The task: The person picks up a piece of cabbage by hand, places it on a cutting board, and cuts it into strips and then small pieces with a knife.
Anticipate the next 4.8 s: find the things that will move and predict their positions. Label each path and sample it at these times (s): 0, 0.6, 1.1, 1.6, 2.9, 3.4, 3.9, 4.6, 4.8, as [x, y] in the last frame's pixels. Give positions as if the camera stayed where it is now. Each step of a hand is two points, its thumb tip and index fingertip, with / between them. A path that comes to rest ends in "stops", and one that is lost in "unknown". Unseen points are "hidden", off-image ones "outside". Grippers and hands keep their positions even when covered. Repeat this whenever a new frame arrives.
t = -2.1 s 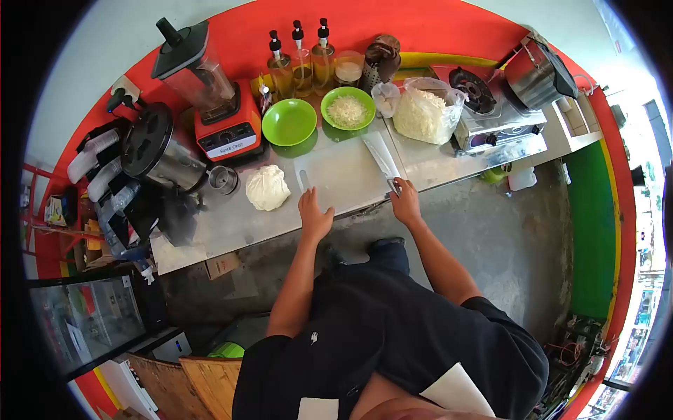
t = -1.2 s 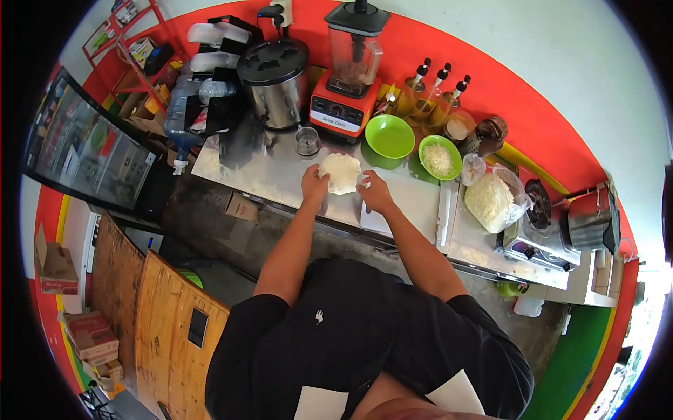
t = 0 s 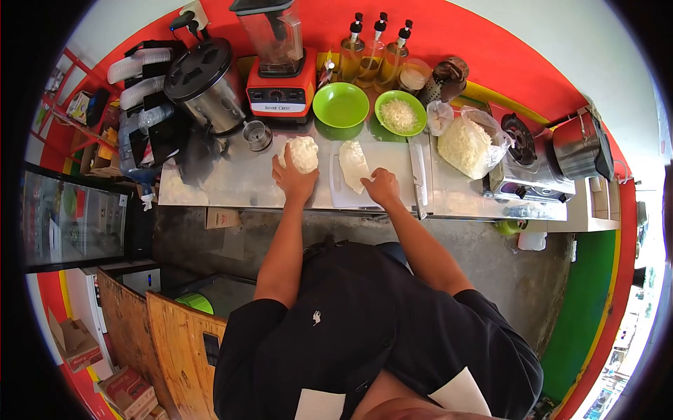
pale cabbage head: [302, 154] [317, 156] [322, 152] [318, 160] [306, 173] stops
kitchen knife: [419, 175] [419, 175] [419, 175] [419, 175] [419, 175] [422, 171] [380, 174] [378, 171] [378, 167]
cabbage leaf piece: [353, 165] [351, 188] [351, 188] [351, 188] [365, 158] [376, 162] [378, 162] stops
left hand: [315, 171]/[286, 144] [294, 151]/[314, 146] [291, 152]/[305, 151] [308, 167]/[299, 143] [359, 181]/[359, 161] [367, 177]/[364, 160] stops
right hand: [365, 182]/[374, 175] [333, 155]/[342, 139] [335, 166]/[344, 144] [342, 167]/[336, 142] [407, 193]/[421, 181] [413, 201]/[419, 195] [383, 196]/[389, 202] [379, 198]/[388, 205] [377, 192]/[386, 199]

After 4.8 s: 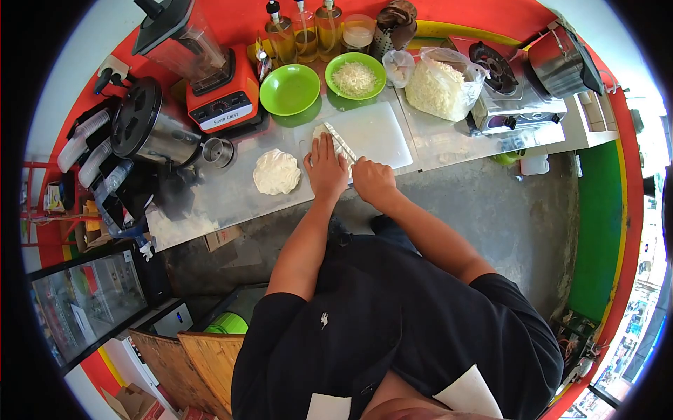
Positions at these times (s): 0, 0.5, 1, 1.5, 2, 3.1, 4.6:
right hand: [353, 168]/[365, 172] [361, 180]/[373, 182] [353, 167]/[365, 169] [346, 163]/[360, 167] [352, 173]/[363, 174] [350, 170]/[362, 172] [342, 169]/[354, 169]

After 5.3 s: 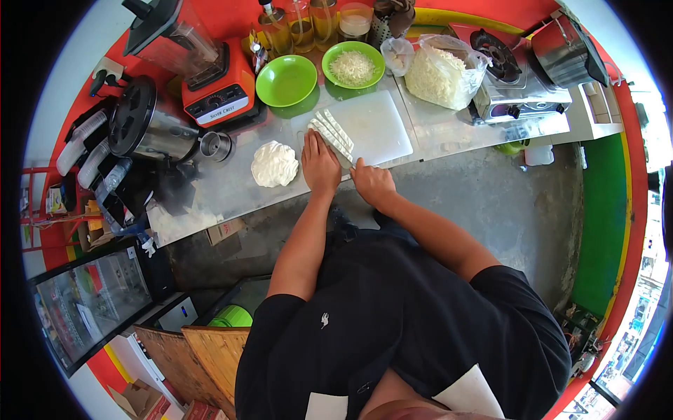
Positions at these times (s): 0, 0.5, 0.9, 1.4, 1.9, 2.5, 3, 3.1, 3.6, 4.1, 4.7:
kitchen knife: [338, 152] [328, 142] [329, 145] [336, 159] [334, 154] [360, 135] [357, 136] [356, 137] [326, 151] [344, 130] [355, 139]
cabbage leaf piece: [332, 134] [332, 134] [332, 137] [334, 139] [333, 137] [340, 135] [339, 147] [338, 148] [285, 153] [282, 160] [282, 160]
thin cabbage strip: hidden hidden hidden hidden hidden hidden [329, 139] [329, 139] [329, 139] [313, 144] [344, 140]
left hand: [329, 147]/[316, 132] [322, 152]/[312, 136] [325, 152]/[316, 136] [326, 152]/[316, 136] [325, 151]/[315, 136] [321, 147]/[330, 123] [324, 148]/[326, 139] [323, 148]/[324, 143] [273, 164]/[274, 157] [313, 146]/[319, 131] [344, 143]/[344, 139]
right hand: [352, 171]/[364, 171] [342, 166]/[355, 168] [341, 170]/[354, 171] [352, 190]/[364, 190] [347, 177]/[359, 178] [376, 164]/[386, 167] [376, 162]/[385, 165] [374, 162]/[383, 165] [349, 168]/[359, 170] [359, 153]/[369, 158] [371, 165]/[381, 168]

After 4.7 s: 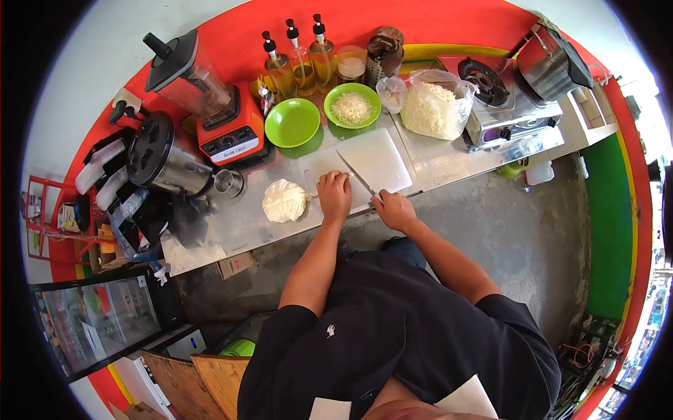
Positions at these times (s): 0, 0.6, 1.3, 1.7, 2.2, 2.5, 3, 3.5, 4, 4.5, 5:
right hand: [373, 198]/[382, 201] [365, 203]/[376, 204] [361, 202]/[372, 203] [359, 198]/[371, 200] [361, 196]/[372, 195] [359, 198]/[370, 198] [360, 199]/[370, 199] [358, 202]/[369, 202] [356, 201]/[366, 201] [357, 200]/[365, 197] [364, 203]/[366, 195]

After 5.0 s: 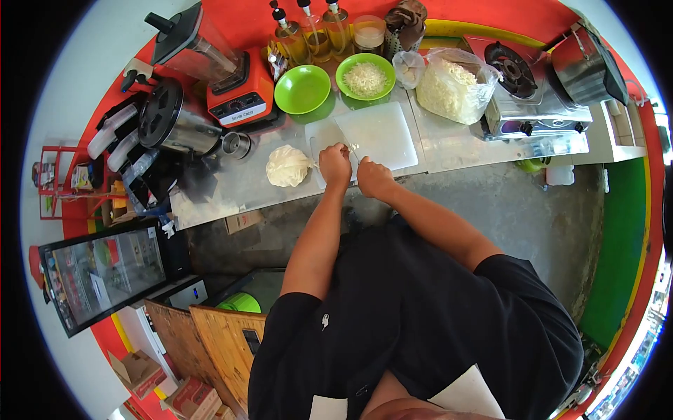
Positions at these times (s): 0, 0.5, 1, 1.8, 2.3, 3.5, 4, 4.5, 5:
left hand: [346, 153]/[347, 152] [345, 151]/[346, 150] [344, 153]/[346, 153] [345, 156]/[346, 153] [344, 156]/[344, 153] stops

